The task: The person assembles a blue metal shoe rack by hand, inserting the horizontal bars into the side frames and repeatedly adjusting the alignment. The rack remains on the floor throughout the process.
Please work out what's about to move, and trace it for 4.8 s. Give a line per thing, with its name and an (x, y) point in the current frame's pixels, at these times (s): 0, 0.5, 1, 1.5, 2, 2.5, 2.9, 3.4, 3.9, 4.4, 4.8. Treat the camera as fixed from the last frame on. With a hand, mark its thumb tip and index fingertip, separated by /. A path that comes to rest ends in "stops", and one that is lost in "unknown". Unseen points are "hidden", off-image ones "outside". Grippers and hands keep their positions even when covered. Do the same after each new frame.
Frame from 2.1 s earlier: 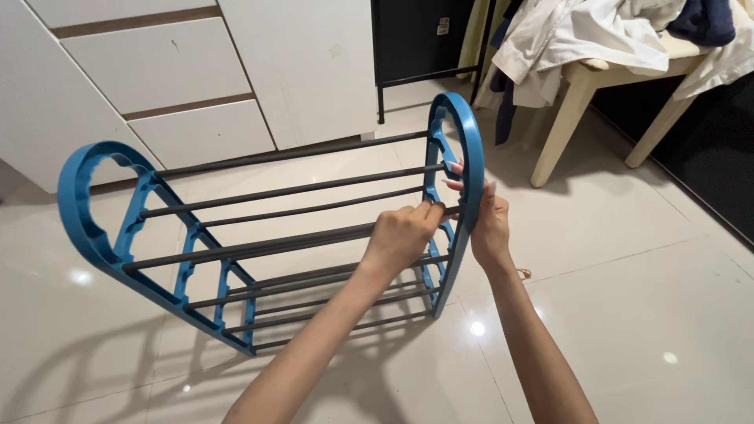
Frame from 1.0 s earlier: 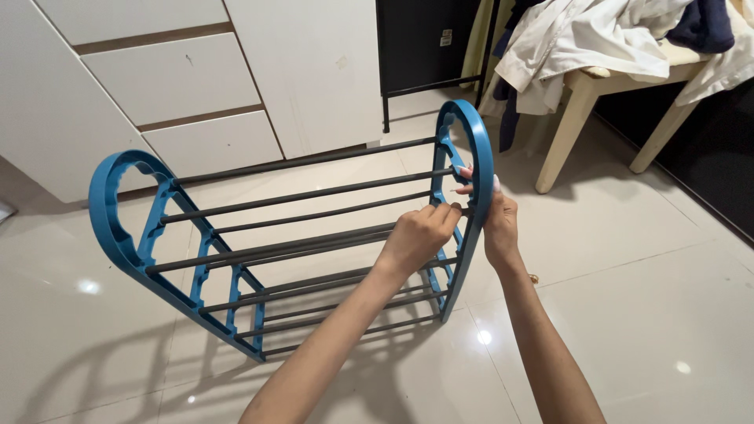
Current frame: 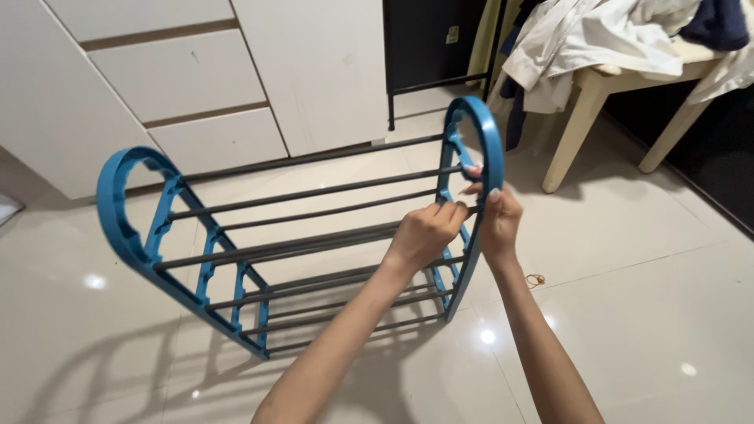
blue shoe rack with black bars: (328, 244) (357, 234) (376, 227) (374, 230) (370, 225) (367, 216) (345, 182) (345, 170) (329, 161) (332, 141) (326, 137)
left hand: (453, 214)/(454, 215) (359, 233)/(356, 223) (318, 228)/(307, 214) (200, 191)/(237, 183) (200, 189)/(236, 187) (196, 183)/(232, 177) (192, 159)/(221, 158) (195, 154)/(221, 155) (194, 151)/(214, 151) (213, 113)/(225, 120) (210, 94)/(192, 78)
right hand: (496, 191)/(466, 191) (522, 179)/(511, 184) (403, 182)/(428, 156) (289, 231)/(299, 225) (258, 228)/(273, 220) (257, 220)/(273, 214) (256, 190)/(261, 186) (248, 194)/(248, 182) (461, 64)/(469, 63) (468, 65)/(474, 72) (472, 70)/(478, 77)

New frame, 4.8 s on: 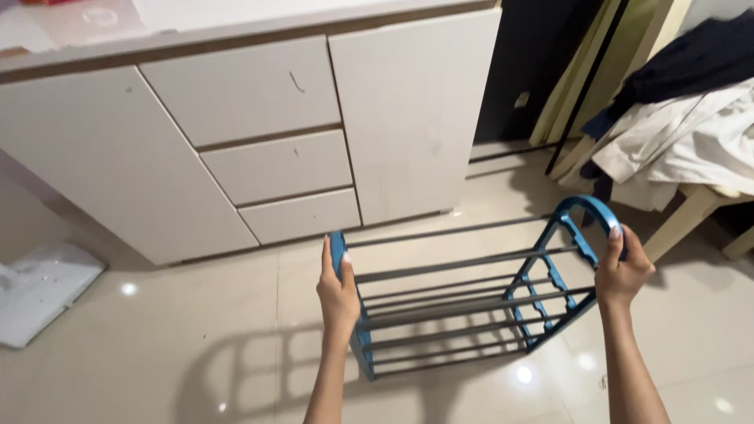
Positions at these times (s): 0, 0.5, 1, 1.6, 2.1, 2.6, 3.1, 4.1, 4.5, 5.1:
blue shoe rack with black bars: (459, 297) (453, 299) (465, 300) (477, 345) (479, 413) outside outside outside (514, 422) (482, 411)
left hand: (345, 253)/(326, 234) (344, 263)/(327, 244) (349, 256)/(331, 237) (353, 325)/(335, 300) (340, 423)/(317, 386) outside/(322, 412) outside/(321, 420) (371, 398)/(338, 376) (468, 386)/(438, 359) (576, 415)/(575, 401)
right hand: (617, 228)/(615, 227) (611, 242)/(608, 239) (610, 240)/(608, 241) (650, 298)/(643, 298) (697, 388)/(671, 377) (698, 378)/(697, 355) (701, 356)/(701, 337) (725, 383)/(696, 390) (723, 405)/(691, 422) (664, 418)/(637, 413)

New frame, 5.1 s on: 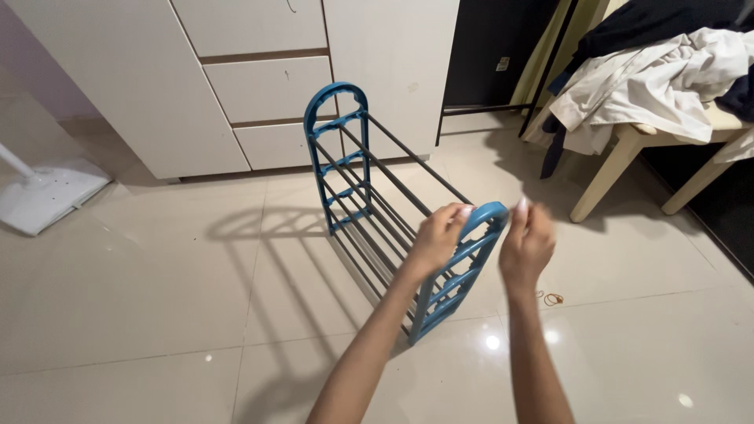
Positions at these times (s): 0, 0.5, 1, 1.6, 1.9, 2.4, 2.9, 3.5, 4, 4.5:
blue shoe rack with black bars: (401, 218) (420, 200) (397, 200) (410, 230) (413, 237) (395, 253) (401, 252) (398, 255) (404, 255) (414, 251)
left hand: (464, 209)/(471, 214) (450, 205)/(445, 226) (376, 198)/(330, 183) (317, 188)/(308, 153) (395, 249)/(370, 252) (365, 266)/(336, 266) (429, 271)/(409, 266) (465, 275)/(440, 271) (461, 273)/(444, 268) (416, 267)/(397, 260)
right hand: (523, 204)/(513, 218) (497, 199)/(479, 222) (392, 238)/(384, 227) (419, 224)/(437, 228) (422, 250)/(435, 243) (518, 231)/(523, 232) (579, 212)/(543, 224) (575, 213)/(543, 239) (572, 212)/(547, 237) (586, 208)/(558, 232)

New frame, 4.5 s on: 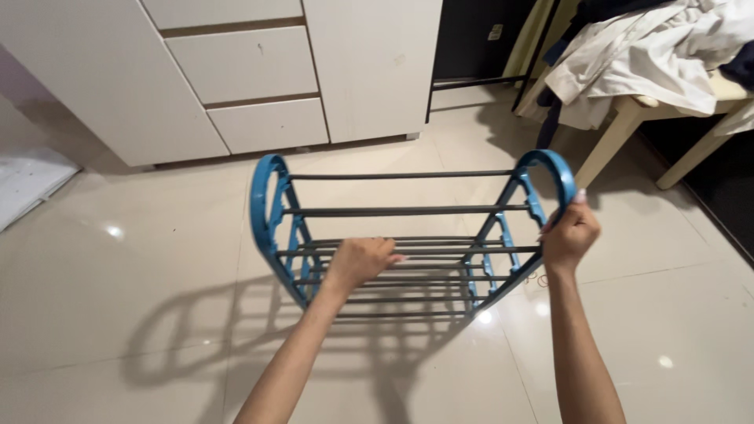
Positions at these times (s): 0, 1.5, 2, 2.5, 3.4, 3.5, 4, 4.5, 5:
blue shoe rack with black bars: (401, 244) (397, 226) (403, 239) (406, 235) (401, 228) (400, 225) (398, 236) (399, 274) (402, 277)
left hand: (403, 260)/(383, 253) (277, 203)/(266, 184) (289, 259)/(288, 244) (291, 260)/(294, 252) (296, 221)/(291, 211) (301, 225)/(288, 209) (304, 217)/(292, 204) (316, 244)/(307, 237) (309, 249)/(307, 236)
right hand: (582, 194)/(552, 220) (339, 218)/(338, 204) (425, 236)/(440, 208) (521, 247)/(576, 234) (521, 219)/(527, 211) (515, 211)/(521, 204) (496, 198)/(500, 195) (480, 224)/(486, 225) (377, 262)/(380, 245)

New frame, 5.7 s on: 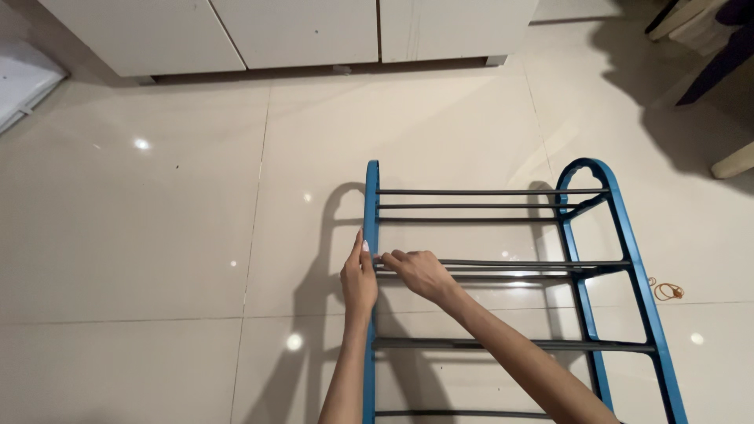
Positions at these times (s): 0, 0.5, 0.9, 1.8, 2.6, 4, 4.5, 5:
blue shoe rack with black bars: (495, 304) (492, 301) (495, 305) (493, 303) (498, 305) (485, 295) (460, 295) (463, 294)
left hand: (364, 247)/(361, 230) (364, 249)/(359, 231) (367, 247)/(361, 230) (364, 245)/(361, 228) (370, 245)/(363, 227) (391, 236)/(387, 214) (588, 271)/(594, 262) (584, 266)/(586, 266)
right hand: (397, 267)/(386, 257) (392, 266)/(387, 261) (396, 268)/(389, 260) (390, 265)/(391, 263) (390, 266)/(393, 261) (623, 256)/(614, 256) (619, 267)/(604, 263) (621, 268)/(605, 261)

